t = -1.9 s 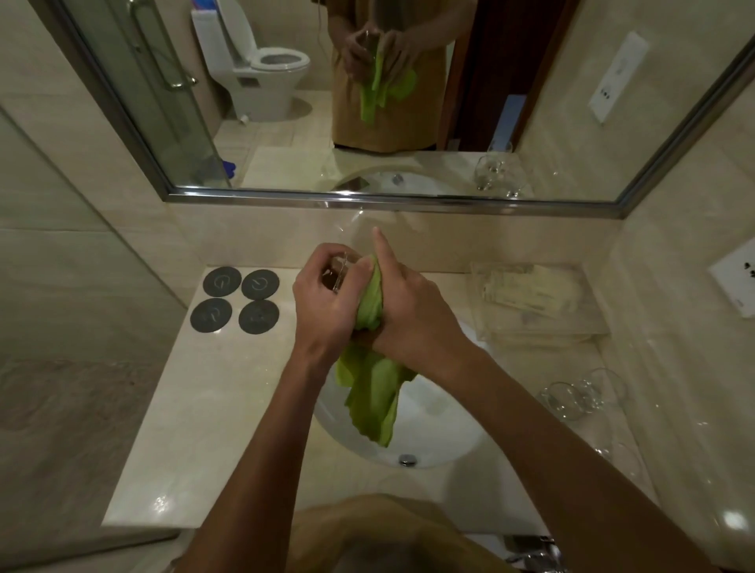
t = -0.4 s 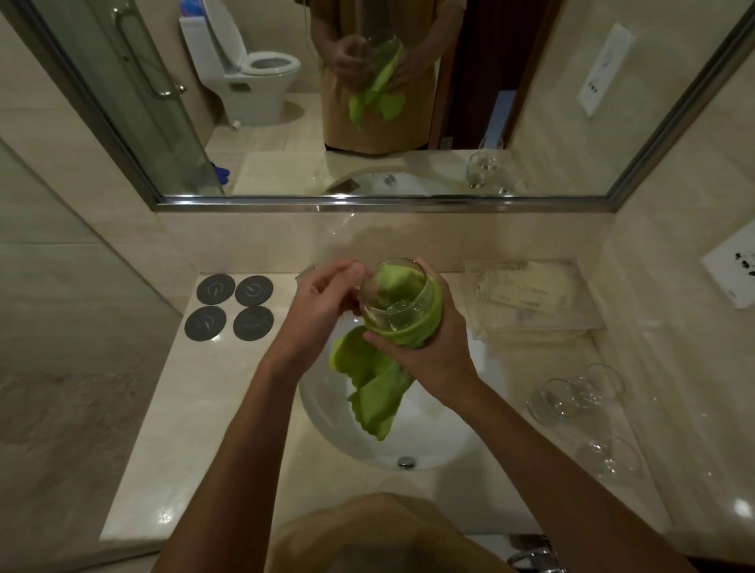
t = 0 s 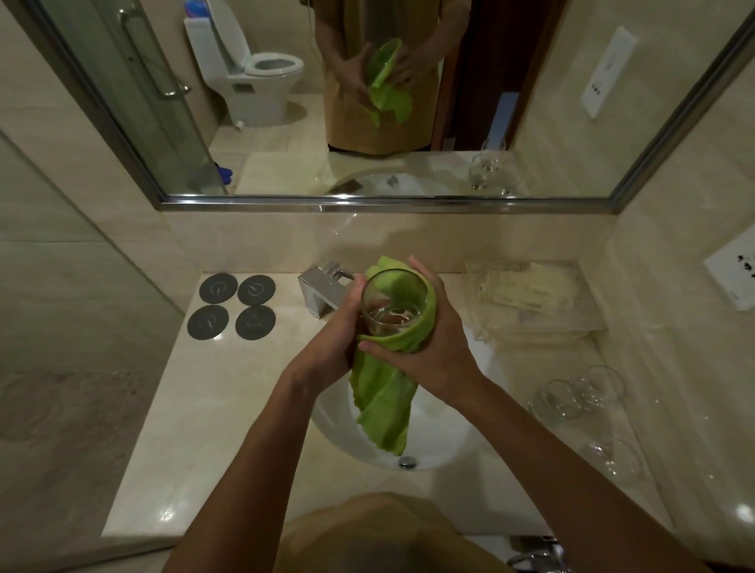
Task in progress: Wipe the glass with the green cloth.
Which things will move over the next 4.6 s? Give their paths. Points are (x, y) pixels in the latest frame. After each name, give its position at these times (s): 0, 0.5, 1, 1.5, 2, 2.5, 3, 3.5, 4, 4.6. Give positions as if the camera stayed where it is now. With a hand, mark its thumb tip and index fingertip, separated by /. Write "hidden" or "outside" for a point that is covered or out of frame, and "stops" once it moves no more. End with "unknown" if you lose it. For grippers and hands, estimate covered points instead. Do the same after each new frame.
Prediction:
green cloth: (386, 372) (396, 364) (395, 383) (417, 411) (373, 355) (407, 396) (377, 341) (384, 344) (387, 341) (390, 363)
clear drinking glass: (394, 304) (380, 317) (381, 324) (381, 320) (361, 319) (344, 326) (352, 326) (364, 329) (367, 325) (378, 320)
left hand: (368, 275)/(409, 302) (407, 317)/(382, 300) (379, 288)/(382, 306) (390, 296)/(389, 304) (352, 297)/(359, 312) (312, 297)/(317, 319) (323, 306)/(342, 320) (343, 298)/(357, 307) (345, 294)/(360, 303) (352, 285)/(360, 304)
right hand: (362, 346)/(410, 261) (371, 362)/(397, 279) (366, 367)/(390, 287) (377, 370)/(363, 310) (353, 363)/(375, 292) (408, 339)/(415, 335) (402, 311)/(370, 317) (374, 332)/(383, 338) (378, 319)/(391, 297) (372, 330)/(374, 335)

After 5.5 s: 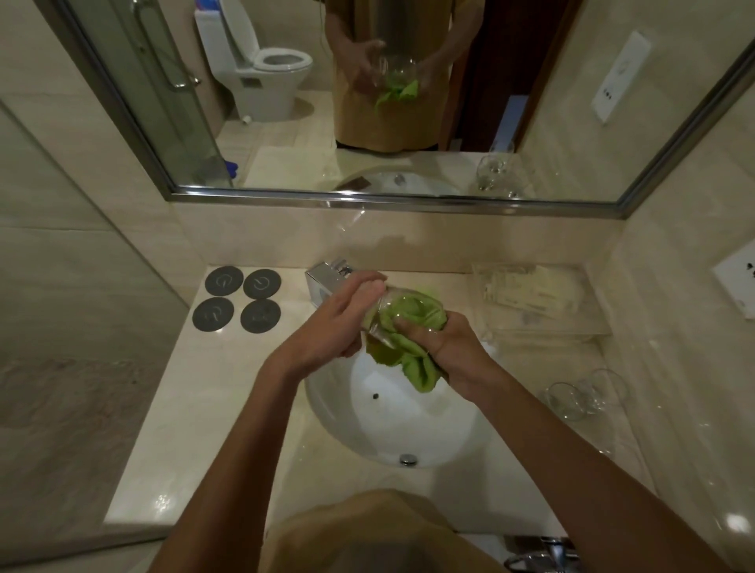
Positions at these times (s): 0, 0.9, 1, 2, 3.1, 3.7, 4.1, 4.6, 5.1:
green cloth: (408, 339) (419, 336) (416, 342) (416, 324) (416, 335) (410, 317) (442, 351) (530, 413) (661, 442)
clear drinking glass: (395, 315) (412, 311) (412, 313) (403, 306) (395, 311) (396, 336) (429, 311) (500, 389) (549, 445)
left hand: (381, 278)/(391, 290) (397, 288)/(401, 296) (398, 285)/(399, 294) (383, 275)/(394, 292) (373, 272)/(383, 307) (383, 299)/(381, 340) (429, 298)/(429, 291) (506, 414)/(519, 358) (546, 474)/(552, 418)
right hand: (393, 322)/(393, 316) (401, 316)/(402, 308) (398, 319)/(394, 309) (393, 306)/(397, 299) (389, 312)/(394, 308) (388, 318)/(401, 312) (422, 316)/(412, 324) (506, 380)/(510, 392) (645, 425)/(639, 422)

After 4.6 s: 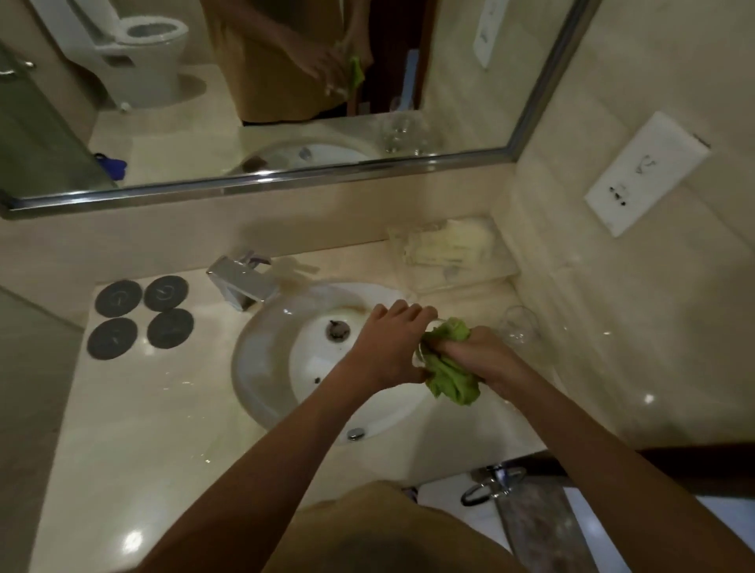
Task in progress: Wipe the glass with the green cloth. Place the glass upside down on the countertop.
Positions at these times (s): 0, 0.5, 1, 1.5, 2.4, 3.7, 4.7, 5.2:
green cloth: (449, 364) (550, 364) (535, 363) (498, 341) (485, 302) stops
clear drinking glass: (419, 348) (478, 387) (486, 390) stops
clear drinking glass: (485, 343) (485, 343) (485, 343) (485, 343) (480, 349) (315, 341) (73, 292) (103, 286)
clear drinking glass: (517, 325) (517, 325) (517, 325) (516, 323) (515, 319) (365, 313) (138, 288) (142, 290)
left hand: (428, 371)/(432, 315) (478, 413)/(478, 361) (489, 421)/(481, 365) (518, 372)/(491, 328) (492, 328)/(470, 323) (314, 320)/(332, 345) (108, 301)/(59, 284) (129, 299)/(91, 274)
right hand: (421, 339)/(429, 349) (549, 349)/(545, 347) (544, 344)/(545, 339) (516, 316)/(508, 317) (509, 330)/(516, 302) (360, 333)/(354, 284) (117, 298)/(142, 267) (124, 297)/(151, 273)

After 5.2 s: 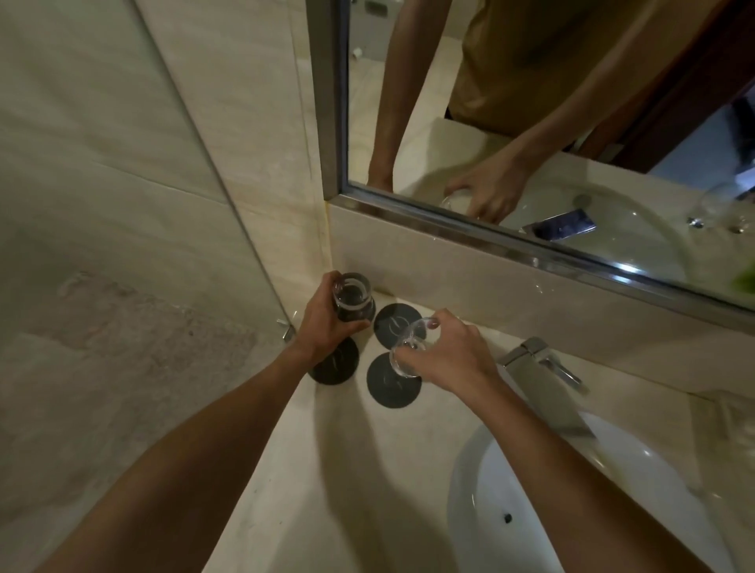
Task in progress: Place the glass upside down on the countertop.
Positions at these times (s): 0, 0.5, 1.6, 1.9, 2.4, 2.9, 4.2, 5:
clear drinking glass: outside outside outside outside outside outside (465, 535) (322, 335)
clear drinking glass: (414, 346) (423, 328) (404, 317) stops
clear drinking glass: outside outside outside outside outside outside (561, 528) (432, 413)
left hand: (371, 325)/(348, 278) (365, 326)/(345, 277) (333, 339)/(320, 323) (353, 385)/(350, 388) outside/(633, 566) outside (486, 515)/(442, 534) (346, 367)/(312, 324)
right hand: (397, 351)/(426, 323) (424, 314)/(409, 330) (403, 373)/(428, 342) (448, 424)/(456, 400) outside outside outside/(562, 513) (417, 433)/(440, 383)

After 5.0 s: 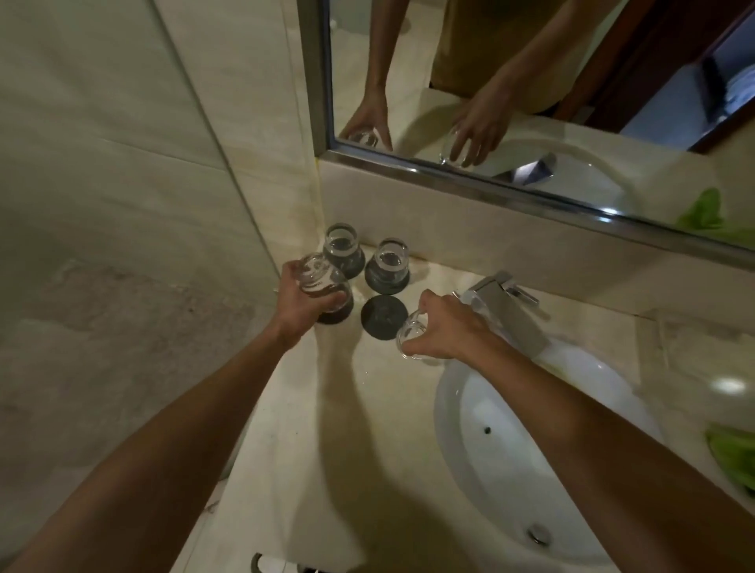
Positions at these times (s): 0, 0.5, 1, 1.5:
clear drinking glass: (320, 278) (329, 291) stops
clear drinking glass: (416, 334) (416, 333) (406, 319) (392, 300)
left hand: (343, 303)/(310, 270) (347, 317)/(318, 272) (347, 283)/(323, 255) (335, 272)/(322, 260)
right hand: (404, 345)/(422, 308) (394, 326)/(423, 314) (409, 300)/(389, 331) (384, 294)/(391, 294)

